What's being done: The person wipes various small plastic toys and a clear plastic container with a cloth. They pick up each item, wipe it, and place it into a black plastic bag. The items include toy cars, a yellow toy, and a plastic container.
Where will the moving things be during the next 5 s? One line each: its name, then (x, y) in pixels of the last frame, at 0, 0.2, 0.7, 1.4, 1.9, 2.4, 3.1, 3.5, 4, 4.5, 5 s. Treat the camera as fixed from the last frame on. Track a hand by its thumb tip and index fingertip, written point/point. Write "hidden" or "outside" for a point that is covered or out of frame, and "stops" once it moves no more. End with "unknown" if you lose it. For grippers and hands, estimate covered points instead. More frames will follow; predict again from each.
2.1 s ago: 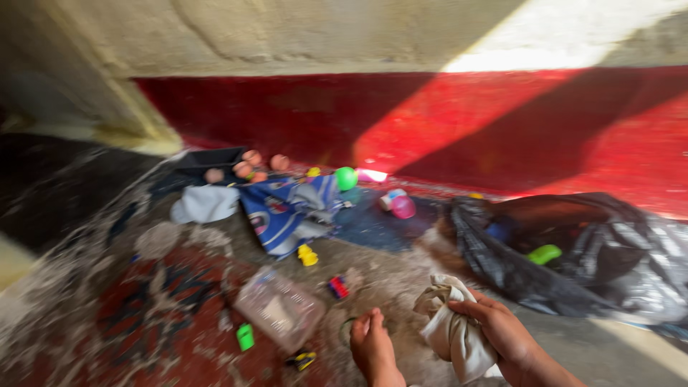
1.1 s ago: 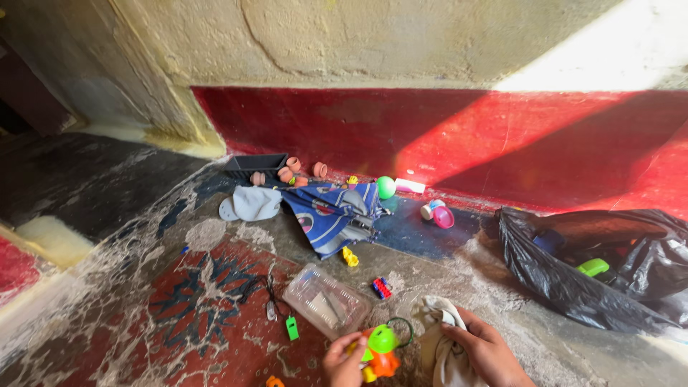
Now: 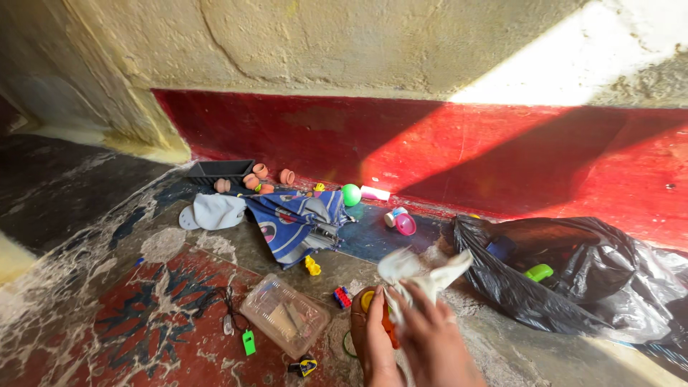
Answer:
off-white cloth: (421, 277) (422, 320) (432, 312) (435, 301) (435, 336) (434, 324) (418, 281) (438, 316) (426, 312) (433, 311) (448, 338)
orange and green toy vehicle: (382, 314) (380, 314) (402, 334) (407, 341) (389, 317) (386, 295) (403, 318) (387, 303) (387, 299) (401, 292) (415, 311)
left hand: (373, 290)/(375, 289) (361, 290)/(369, 291) (382, 311)/(362, 280) (374, 300)/(386, 289) (344, 290)/(372, 282) (352, 275)/(377, 271) (384, 282)/(390, 280) (362, 275)/(369, 279) (362, 279)/(379, 281) (385, 276)/(386, 284) (395, 291)/(397, 299)
right hand: (406, 330)/(412, 299) (413, 354)/(406, 321) (435, 305)/(421, 298) (429, 304)/(418, 299) (434, 314)/(428, 314) (438, 320)/(435, 305) (428, 336)/(407, 291) (442, 329)/(443, 284) (437, 341)/(420, 302) (433, 342)/(422, 311) (442, 356)/(435, 336)

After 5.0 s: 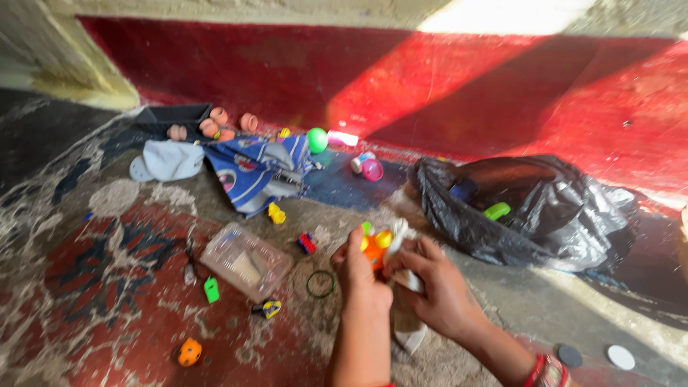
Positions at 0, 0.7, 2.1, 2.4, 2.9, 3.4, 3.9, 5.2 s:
off-white cloth: (404, 269) (543, 309) (489, 284) (436, 295) (361, 302) (374, 299) (417, 257) (546, 185)
orange and green toy vehicle: (375, 246) (512, 215) hidden hidden hidden hidden hidden hidden
small black and yellow toy car: (267, 310) (267, 310) (267, 310) (267, 310) (275, 304) (340, 297) hidden hidden
black plastic bag: (521, 212) (544, 208) (512, 216) stops
left hand: (355, 227)/(358, 236) (483, 185)/(508, 195) (340, 247)/(340, 251) (260, 289)/(261, 288) (266, 310)/(250, 304) (331, 297)/(324, 297) (405, 264)/(403, 257) (525, 165)/(532, 166)
right hand: (398, 286)/(392, 267) (525, 289)/(517, 281) (459, 255)/(463, 220) (405, 278)/(399, 238) (357, 306)/(346, 266) (376, 291)/(375, 268) (410, 259)/(412, 232) (534, 192)/(548, 160)

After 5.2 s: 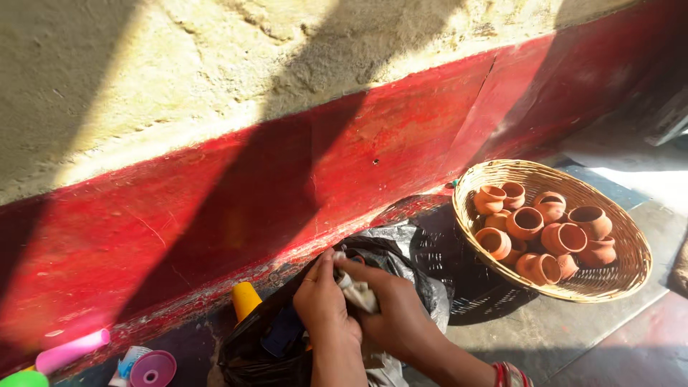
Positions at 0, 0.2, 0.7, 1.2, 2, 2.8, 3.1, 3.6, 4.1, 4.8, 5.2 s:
off-white cloth: (358, 292) (346, 299) (332, 304) (316, 329) (313, 340) (350, 357) (366, 342) (335, 348) (346, 343) (357, 306) (353, 301)
yellow plastic toy cup: (246, 300) (246, 300) (246, 300) (246, 300) (246, 300) (246, 300) (246, 300) (256, 302) (247, 302) (327, 280) (321, 281)
left hand: (325, 259)/(332, 252) (316, 265)/(325, 253) (292, 270)/(320, 253) (284, 273)/(310, 261) (263, 294)/(277, 285) (258, 307)/(287, 292) (234, 305)/(257, 292) (244, 295)/(238, 298) (264, 297)/(216, 318) (328, 270)/(335, 265) (320, 276)/(329, 276)
right hand: (353, 310)/(342, 261) (343, 314)/(329, 279) (342, 328)/(312, 288) (329, 348)/(297, 311) (315, 359)/(288, 317) (332, 313)/(336, 318) (358, 291)/(369, 280) (314, 320)/(322, 312) (334, 321)/(340, 312) (337, 305)/(340, 268) (339, 300)/(337, 271)

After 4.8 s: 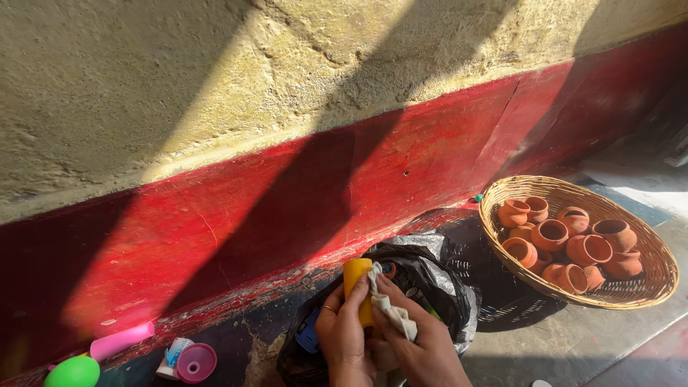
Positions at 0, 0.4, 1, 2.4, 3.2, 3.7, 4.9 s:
off-white cloth: (391, 310) (384, 306) (395, 341) (416, 311) (417, 351) (438, 350) (409, 364)
yellow plastic toy cup: (358, 285) (351, 287) (358, 293) (382, 328) (375, 346) (375, 334) (344, 334)
left hand: (361, 275)/(366, 271) (352, 280)/(358, 282) (374, 278)/(367, 292) (377, 286)/(368, 296) (383, 296)/(388, 318) (347, 295)/(361, 298) (360, 315)/(322, 336)
right hand: (372, 307)/(374, 272) (372, 304)/(368, 276) (384, 326)/(380, 282) (405, 292)/(398, 286) (415, 300)/(399, 311) (434, 298)/(428, 308) (394, 349)/(402, 331)

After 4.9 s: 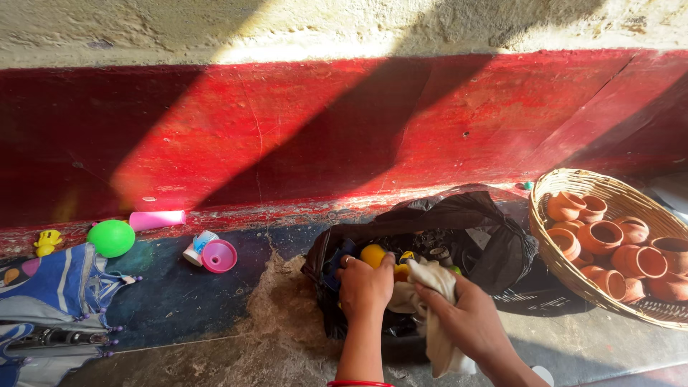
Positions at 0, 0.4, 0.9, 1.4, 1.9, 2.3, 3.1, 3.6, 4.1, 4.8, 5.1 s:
off-white cloth: (432, 306) (420, 287) (415, 302) (418, 309) (421, 300) (458, 308) (506, 198) (530, 195) (508, 179) (475, 257) (351, 301)
yellow plastic toy cup: (380, 260) (405, 241) (407, 256) (406, 275) (405, 263) (387, 264) (364, 190) stops
black plastic bag: (419, 263) (419, 263) (419, 263) (419, 263) (419, 263) (419, 263) (413, 242) (395, 221) (377, 215) stops
left hand: (392, 252)/(348, 263) (430, 247)/(386, 229) (419, 231)/(395, 226) (414, 244)/(399, 237) (402, 230)/(404, 238) (367, 222)/(375, 242) (308, 173)/(318, 181) (311, 160)/(277, 144) (288, 197)/(239, 194) (354, 217)/(359, 227) (201, 239)/(207, 247)
right hand: (422, 288)/(431, 277) (402, 319)/(404, 287) (390, 321)/(386, 297) (398, 330)/(390, 308) (402, 318)/(395, 298) (444, 303)/(451, 289) (542, 171)/(542, 152) (541, 176)/(548, 156) (505, 191)/(527, 147) (475, 279)/(476, 247) (353, 333)/(343, 291)

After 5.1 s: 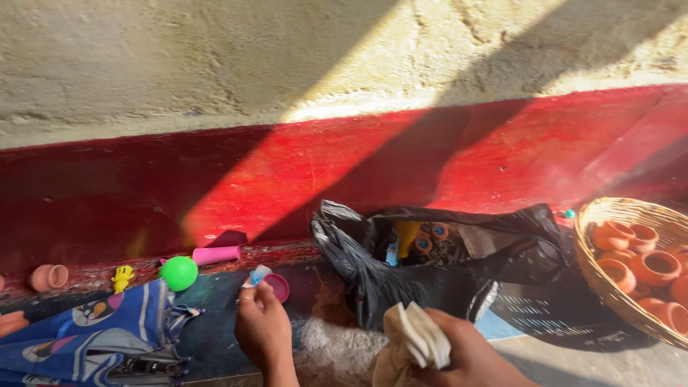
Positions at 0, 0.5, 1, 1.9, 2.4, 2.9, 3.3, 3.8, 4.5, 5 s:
off-white cloth: (411, 342) (395, 300) (434, 290) (409, 351) (432, 307) (470, 316) (446, 299) (469, 273) (402, 381) (360, 370)
pink funnel-shaped toy: (276, 287) (277, 281) (337, 306) (361, 367) (373, 335) (385, 305) (394, 281) (414, 261) stops
left hand: (267, 282)/(271, 290) (280, 300)/(277, 291) (318, 284)/(323, 290) (369, 349)/(360, 325) (355, 291)/(360, 299) (364, 303)/(380, 299) (382, 286)/(392, 288) (429, 301)/(414, 305) outside (232, 382)/(211, 377)
right hand: (416, 374)/(402, 332) (400, 318)/(386, 278) (433, 302)/(422, 283) (389, 345)/(378, 330) (432, 334)/(410, 307) (440, 326)/(432, 300) (438, 244)/(424, 251) (492, 219)/(476, 215) (390, 323)/(372, 344) (356, 322)/(341, 337)

